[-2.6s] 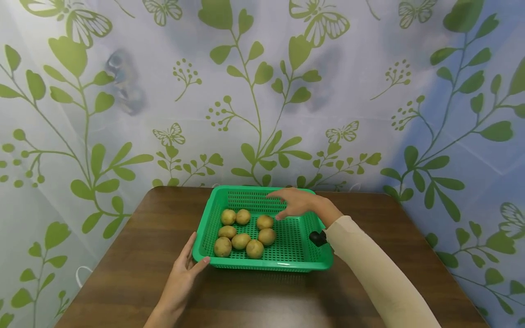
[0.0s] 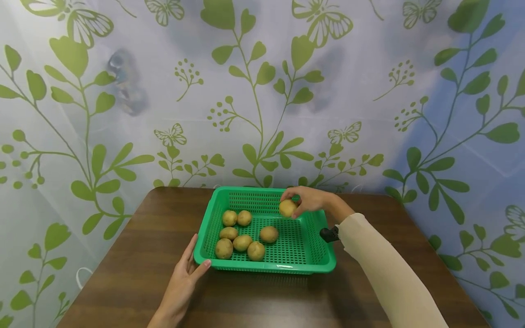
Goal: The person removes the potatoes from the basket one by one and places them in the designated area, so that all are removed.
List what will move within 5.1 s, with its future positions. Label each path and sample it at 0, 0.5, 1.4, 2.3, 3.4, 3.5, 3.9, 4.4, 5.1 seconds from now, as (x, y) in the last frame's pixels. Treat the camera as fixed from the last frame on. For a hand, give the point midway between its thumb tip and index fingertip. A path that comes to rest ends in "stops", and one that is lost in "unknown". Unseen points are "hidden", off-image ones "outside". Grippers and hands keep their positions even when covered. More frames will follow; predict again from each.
yellow-brown potato: (288, 209) (310, 199) (338, 209) (335, 217) stops
right hand: (290, 211) (312, 200) (340, 209) (337, 216) (332, 199) (329, 198) (321, 194) (308, 195) (283, 205)

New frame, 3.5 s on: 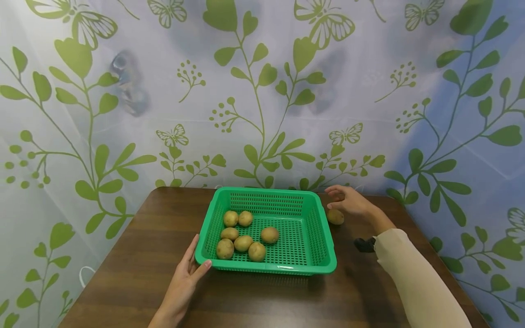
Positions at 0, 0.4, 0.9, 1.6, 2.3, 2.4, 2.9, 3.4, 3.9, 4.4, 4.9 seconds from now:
yellow-brown potato: (269, 235) (269, 235) (269, 235) (269, 235) (269, 235) (269, 235) (269, 234) (269, 229) (272, 223) (281, 218) (290, 212)
right hand: (330, 199) (322, 195) (309, 196) (284, 206) (270, 226) (270, 228) (270, 235) (270, 229) (272, 223) (281, 219) (291, 214)

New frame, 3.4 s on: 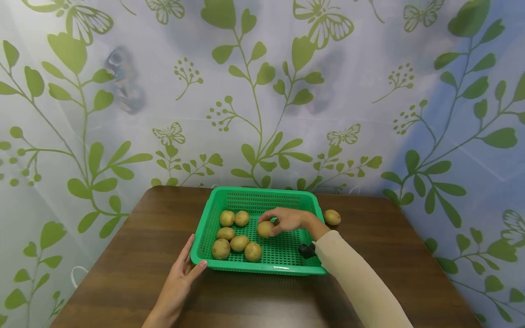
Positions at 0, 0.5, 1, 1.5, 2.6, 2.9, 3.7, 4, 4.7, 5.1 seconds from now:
yellow-brown potato: (266, 230) (269, 223) (278, 218) (288, 213) (312, 202) (319, 201) (345, 208) (350, 211) (350, 217) (350, 218)
right hand: (266, 229) (269, 224) (278, 219) (288, 214) (314, 201) (320, 200) (347, 208) (352, 210) (353, 217) (353, 218)

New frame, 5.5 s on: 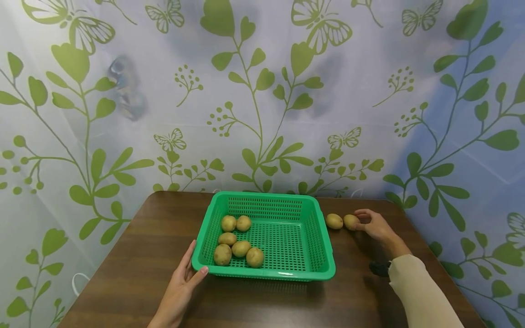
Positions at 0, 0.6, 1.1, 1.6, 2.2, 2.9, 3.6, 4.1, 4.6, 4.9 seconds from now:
right hand: (358, 220) (357, 212) (342, 204) (329, 201) (312, 199) (287, 200) (264, 207) (254, 216) (253, 233) (255, 246)

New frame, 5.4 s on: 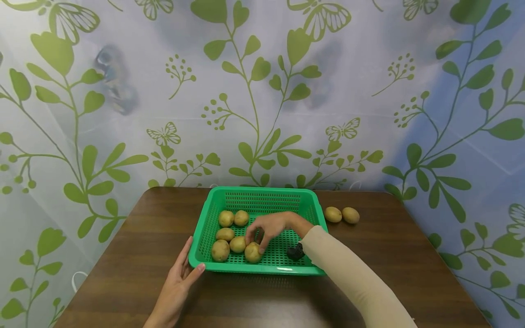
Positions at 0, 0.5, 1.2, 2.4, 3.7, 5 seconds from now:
yellow-brown potato: (253, 253) (257, 244) (256, 230) (282, 217) (319, 201) (358, 200)
right hand: (256, 251) (258, 247) (256, 232) (283, 220) (320, 202) (362, 198)

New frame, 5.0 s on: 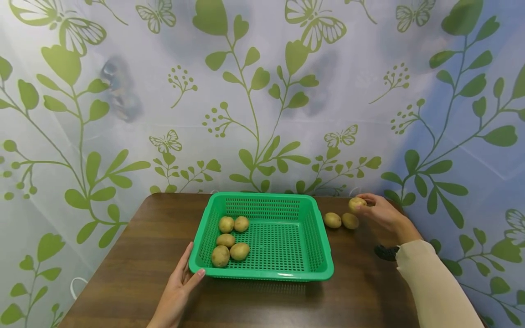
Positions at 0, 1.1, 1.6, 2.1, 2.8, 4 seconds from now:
yellow-brown potato: (357, 205) (369, 222) stops
right hand: (360, 203) (371, 220) (374, 221) (378, 220) (373, 212) (330, 202)

